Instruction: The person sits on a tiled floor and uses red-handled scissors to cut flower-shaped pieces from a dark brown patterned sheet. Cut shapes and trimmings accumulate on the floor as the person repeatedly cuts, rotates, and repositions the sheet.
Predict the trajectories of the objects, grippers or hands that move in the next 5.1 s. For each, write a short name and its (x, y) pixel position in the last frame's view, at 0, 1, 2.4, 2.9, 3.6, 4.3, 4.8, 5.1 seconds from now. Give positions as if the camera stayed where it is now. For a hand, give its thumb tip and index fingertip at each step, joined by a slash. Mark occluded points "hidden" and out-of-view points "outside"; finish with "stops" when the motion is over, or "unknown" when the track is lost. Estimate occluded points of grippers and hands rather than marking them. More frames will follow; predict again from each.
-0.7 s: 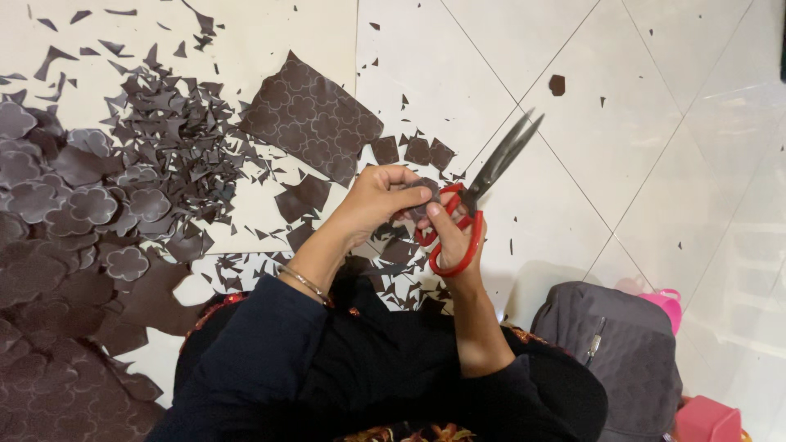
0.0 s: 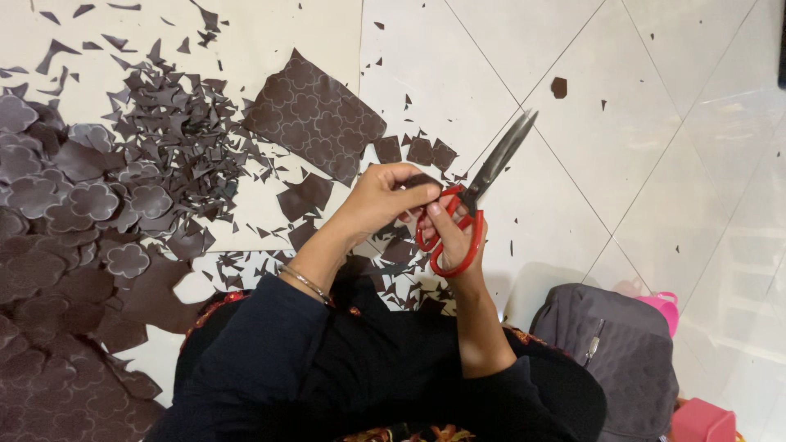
red-handled scissors: (472, 196) (421, 203) (426, 209) (428, 208) (438, 205) (432, 208) (436, 206) (464, 191)
small dark brown cutout piece: (422, 192) (401, 155) (408, 157) (406, 155) (390, 151) (406, 157) (406, 160) (417, 185)
left hand: (430, 183)/(434, 188) (413, 157)/(406, 150) (417, 159)/(413, 145) (416, 158)/(416, 147) (403, 155)/(399, 139) (414, 171)/(412, 165) (411, 176)/(413, 168) (405, 185)/(423, 187)
right hand: (437, 204)/(430, 207) (420, 226)/(396, 216) (442, 233)/(410, 233) (443, 231)/(413, 235) (449, 221)/(425, 233) (437, 233)/(412, 222) (449, 233)/(425, 235) (447, 205)/(438, 207)

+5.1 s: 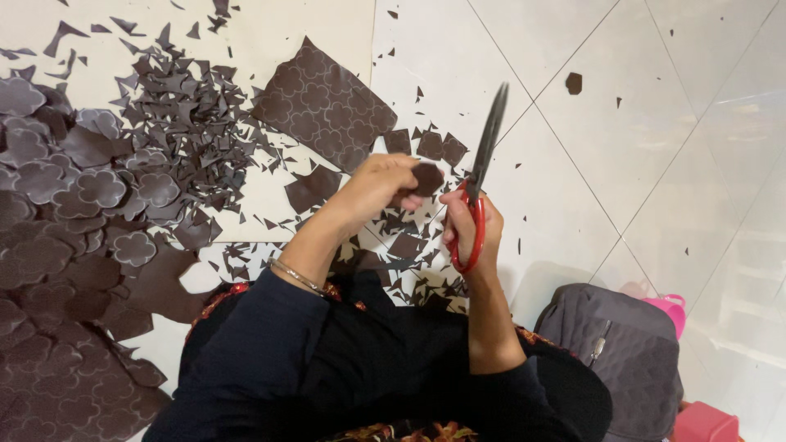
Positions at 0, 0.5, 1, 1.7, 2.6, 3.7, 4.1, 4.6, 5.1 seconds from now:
red-handled scissors: (474, 187) (485, 189) (469, 189) (436, 199) (440, 201) (420, 204) (396, 213) (399, 205) (397, 192)
small dark brown cutout piece: (426, 179) (441, 195) (428, 174) (418, 155) (421, 159) (371, 115) (351, 100) (356, 94) (340, 110)
left hand: (414, 178)/(433, 181) (430, 184)/(435, 168) (428, 166)/(427, 159) (429, 159)/(427, 140) (435, 164)/(434, 144) (374, 113)/(367, 99) (328, 101)/(334, 80) (338, 89)/(328, 70) (328, 86)/(325, 70)
right hand: (456, 200)/(446, 202) (458, 203)/(451, 211) (442, 200)/(437, 204) (434, 224)/(413, 205) (451, 235)/(423, 225) (411, 224)/(428, 231) (404, 236)/(417, 220) (392, 261)/(419, 207) (390, 243)/(417, 188)

